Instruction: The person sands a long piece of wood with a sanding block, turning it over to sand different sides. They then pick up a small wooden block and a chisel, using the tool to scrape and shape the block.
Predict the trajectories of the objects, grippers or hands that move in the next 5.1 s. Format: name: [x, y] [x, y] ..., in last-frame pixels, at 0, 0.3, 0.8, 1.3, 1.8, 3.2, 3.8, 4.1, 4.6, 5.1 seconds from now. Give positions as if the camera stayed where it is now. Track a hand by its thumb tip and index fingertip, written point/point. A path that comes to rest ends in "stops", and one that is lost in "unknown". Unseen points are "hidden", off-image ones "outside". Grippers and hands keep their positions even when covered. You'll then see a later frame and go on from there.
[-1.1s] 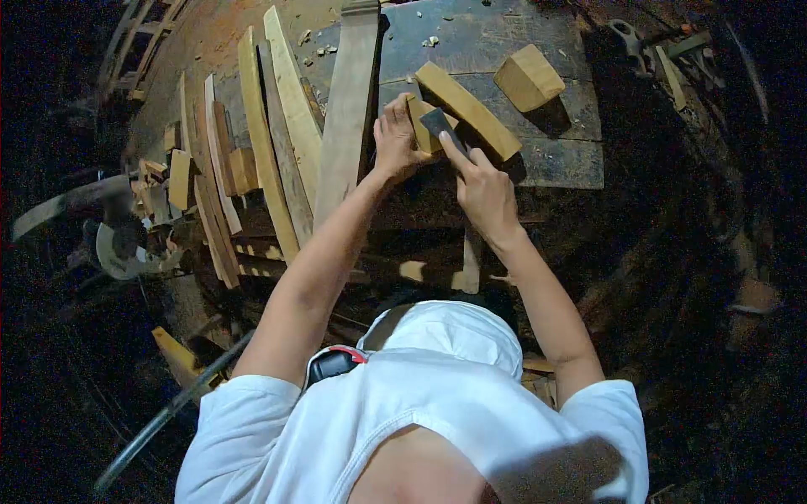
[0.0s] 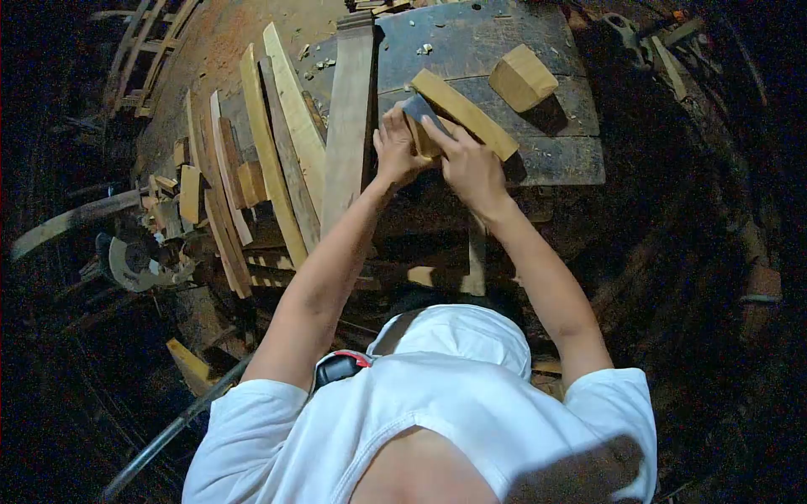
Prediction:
small yellow wooden block: [425, 137] [422, 137] [422, 135] [423, 132] [422, 132] [414, 173] [404, 190] [404, 194] [438, 209] [414, 220]
dark flat metal file: [425, 118] [419, 107] [420, 110] [440, 133] [442, 139] [479, 161] [485, 195] [488, 187] [492, 186] [473, 185]
left hand: [435, 155]/[402, 102] [433, 156]/[403, 101] [435, 155]/[403, 101] [438, 157]/[405, 102] [437, 159]/[405, 103] [369, 200]/[427, 160] [336, 186]/[408, 163] [338, 190]/[405, 163] [376, 180]/[438, 177] [398, 169]/[447, 177]
right hand: [449, 153]/[427, 117] [447, 147]/[425, 112] [444, 146]/[422, 111] [453, 152]/[441, 126] [461, 164]/[441, 131] [450, 172]/[458, 129] [468, 179]/[454, 143] [455, 185]/[458, 133] [457, 194]/[459, 144] [446, 188]/[437, 148]

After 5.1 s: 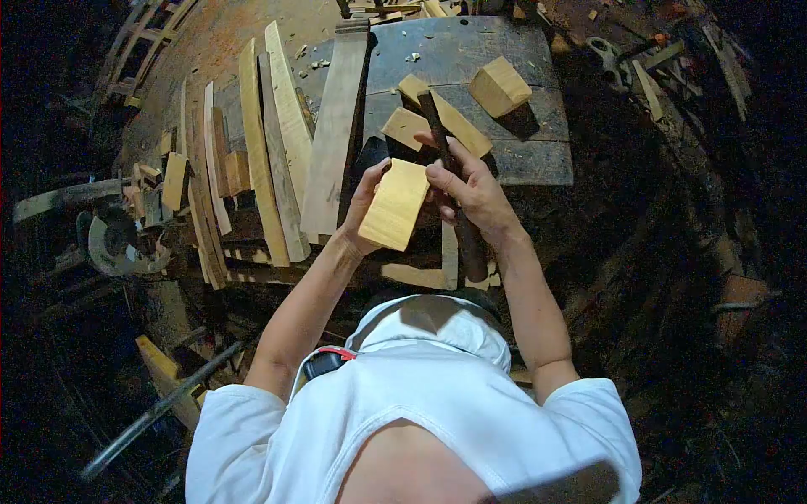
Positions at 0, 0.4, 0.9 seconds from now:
small yellow wooden block: [395, 204] [392, 194] [399, 136]
dark flat metal file: [451, 173] [458, 168] [474, 165]
left hand: [383, 157]/[427, 169] [378, 149]/[420, 158] [411, 155]/[401, 135]
right hand: [427, 172]/[421, 140] [432, 163]/[434, 130] [455, 150]/[461, 138]

